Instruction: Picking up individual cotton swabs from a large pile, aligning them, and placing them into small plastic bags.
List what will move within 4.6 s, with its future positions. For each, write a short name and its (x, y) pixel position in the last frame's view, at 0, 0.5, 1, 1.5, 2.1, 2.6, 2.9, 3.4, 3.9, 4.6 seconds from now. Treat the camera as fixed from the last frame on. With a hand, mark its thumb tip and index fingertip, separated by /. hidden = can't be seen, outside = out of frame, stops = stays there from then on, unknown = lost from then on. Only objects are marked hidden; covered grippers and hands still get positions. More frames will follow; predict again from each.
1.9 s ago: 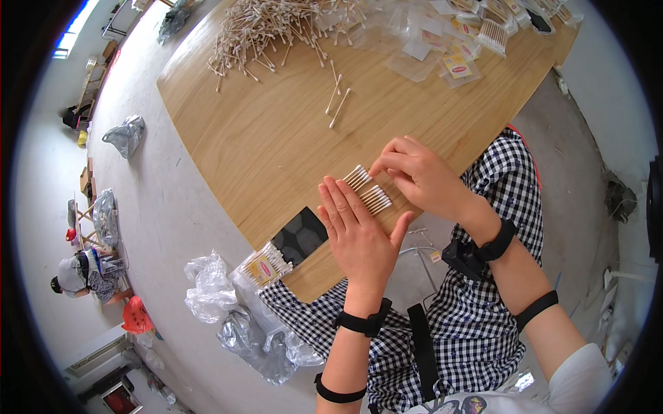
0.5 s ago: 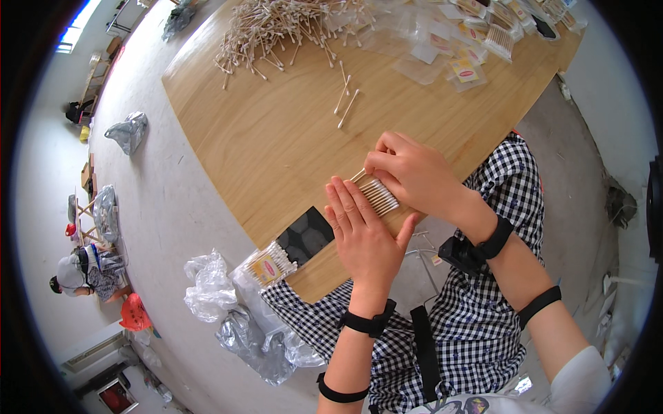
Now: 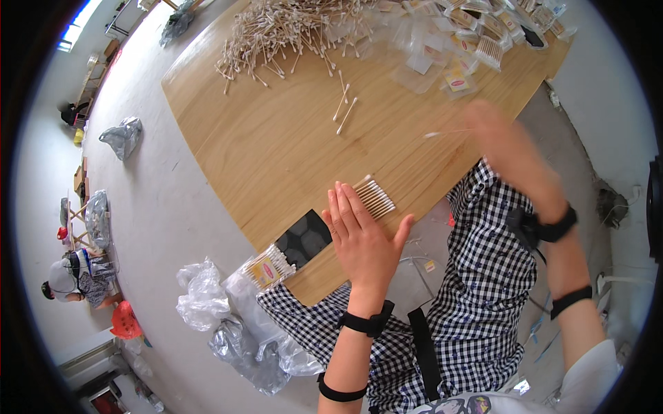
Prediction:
clear bag of cotton swabs with yellow label: (265, 269) (265, 269) (265, 269) (270, 269) (269, 269) (271, 266) (287, 260) (287, 260) (281, 258) (264, 270)
aligned row of cotton swabs: (372, 199) (362, 207) (326, 225) (314, 235) (316, 235) (312, 236) (301, 247) (292, 253) hidden hidden
left hand: (412, 216)/(346, 187) (297, 250)/(278, 227) (281, 255)/(273, 231) (272, 254)/(270, 218) (275, 252)/(273, 219) (231, 263)/(232, 251) (257, 241)/(280, 250) (254, 242)/(279, 251) (254, 240)/(278, 258) (279, 272)/(265, 256)
right hand: (481, 135)/(475, 126) (455, 151)/(445, 124) (325, 201)/(305, 174) (308, 214)/(290, 190) (309, 208)/(292, 183) (307, 211)/(288, 187) (295, 220)/(278, 196) (289, 227)/(270, 202) (270, 242)/(252, 216) (262, 253)/(256, 230)

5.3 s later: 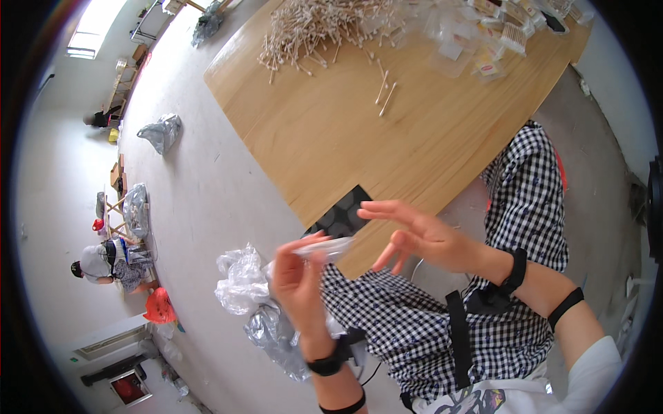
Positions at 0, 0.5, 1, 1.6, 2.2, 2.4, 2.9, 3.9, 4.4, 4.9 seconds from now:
clear bag of cotton swabs with yellow label: (323, 249) (412, 185) (411, 192) (414, 181) (412, 192) (413, 191) (409, 187) (405, 188) (399, 188) (406, 183)
left hand: (317, 249)/(312, 244) (398, 185)/(399, 177) (404, 188)/(405, 182) (393, 187)/(398, 174) (396, 190)/(398, 180) (395, 190)/(400, 181) (405, 195)/(399, 178) (393, 193)/(392, 181) (396, 191)/(392, 180) (396, 188)/(395, 180)
right hand: (392, 230)/(367, 216) (419, 171)/(392, 175) (414, 184)/(393, 181) (411, 183)/(394, 175) (415, 186)/(393, 179) (415, 176)/(396, 184) (420, 151)/(388, 183) (407, 184)/(405, 180) stops

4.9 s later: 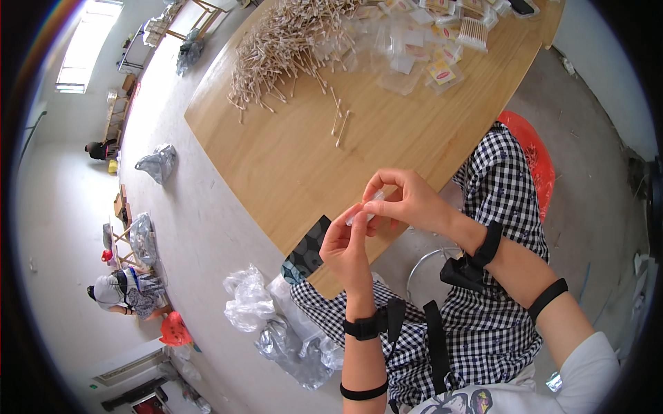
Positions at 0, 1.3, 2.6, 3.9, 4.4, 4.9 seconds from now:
clear bag of cotton swabs with yellow label: (367, 209) (366, 214) (387, 349) (380, 329) (358, 241) (462, 106)
left hand: (359, 214)/(359, 205) (357, 222)/(359, 213) (396, 345)/(390, 344) (381, 326)/(376, 316) (356, 245)/(354, 238) (381, 277)/(382, 269)
right hand: (368, 208)/(371, 202) (374, 206)/(377, 206) (401, 355)/(401, 346) (399, 333)/(387, 319) (370, 242)/(364, 235) (466, 83)/(474, 88)

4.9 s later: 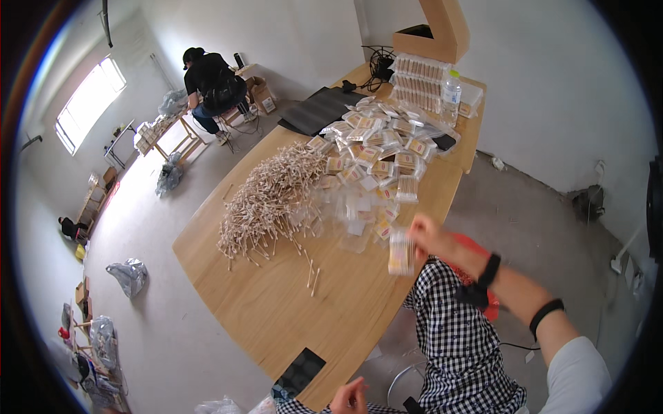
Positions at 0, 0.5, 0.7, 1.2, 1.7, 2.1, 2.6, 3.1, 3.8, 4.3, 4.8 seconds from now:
clear bag of cotton swabs with yellow label: (401, 253) (387, 186) hidden hidden hidden hidden hidden hidden hidden hidden hidden
empty clear plastic bag: (353, 242) (353, 242) (353, 242) (348, 250) (325, 292) outside outside outside outside outside outside
left hand: (358, 389)/(358, 383) outside outside outside outside/(353, 407) outside/(360, 413) outside outside outside outside outside
right hand: (402, 234)/(408, 236) (386, 186)/(383, 180) (367, 224)/(359, 215) (355, 266)/(348, 255) (343, 294)/(340, 283) (391, 400)/(376, 392) outside outside outside outside outside

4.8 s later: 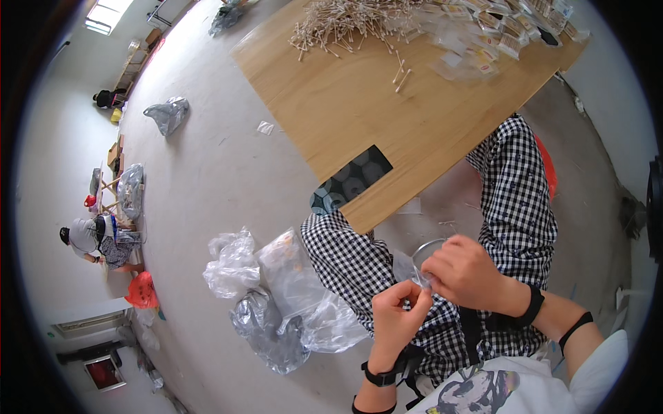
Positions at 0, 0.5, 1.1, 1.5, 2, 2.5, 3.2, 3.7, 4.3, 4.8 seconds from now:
empty clear plastic bag: (411, 271) (391, 277) (310, 219) (325, 208) (326, 201) stops
small clear bag with white label: hidden hidden hidden hidden hidden hidden hidden (388, 50) (405, 79) (434, 44)
loose handful of cotton swabs: hidden hidden hidden hidden hidden hidden (380, 40) (396, 73) (393, 98) (391, 102)
left hand: (432, 289)/(424, 300) (410, 286)/(394, 243) (316, 222)/(303, 216) (328, 216)/(313, 189) (338, 217)/(318, 176) (391, 175)/(347, 156) (388, 139)/(357, 127) (390, 135)/(360, 122) (378, 139)/(355, 119) (370, 145)/(346, 125)
right hand: (434, 273)/(434, 266) (403, 279)/(401, 264) (439, 258)/(439, 245) (441, 252)/(440, 237) (444, 237)/(443, 226) (439, 116)/(431, 98) (372, 36)/(390, 14) (391, 60)/(389, 51) (428, 86)/(411, 65) (514, 153)/(501, 137)

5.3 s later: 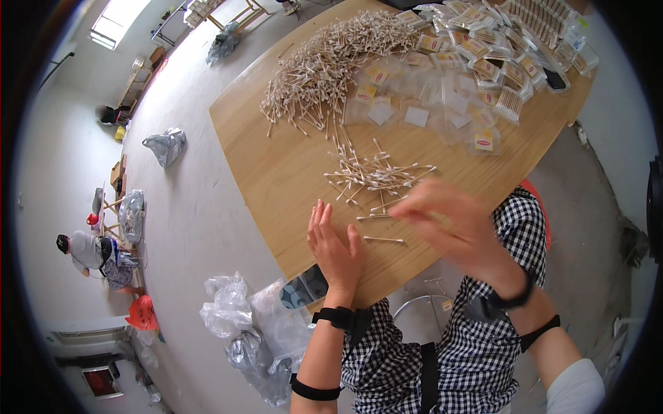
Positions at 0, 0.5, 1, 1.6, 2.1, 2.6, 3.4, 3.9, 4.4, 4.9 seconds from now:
loose handful of cotton swabs: (375, 176) (383, 163) (378, 167) (370, 167) (363, 159) stops
small bundle of cotton swabs: hidden (400, 205) (403, 190) (400, 191) (424, 195) (385, 233) (393, 231) (391, 227) (383, 229) (368, 256)
left hand: (349, 228)/(329, 207) (358, 228)/(352, 208) (361, 198)/(357, 195) (372, 219)/(376, 178) (366, 182)/(373, 148) (368, 244)/(353, 217) (392, 246)/(385, 233) (376, 245)/(375, 238) (375, 244)/(373, 239) (357, 268)/(356, 265)
right hand: (408, 242)/(398, 215) (417, 205)/(415, 195) (421, 189)/(418, 172) (416, 196)/(418, 180) (454, 184)/(449, 184) (407, 225)/(404, 222) (413, 233)/(405, 218) (412, 226)/(401, 210) (406, 226)/(405, 219) (419, 210)/(416, 207)

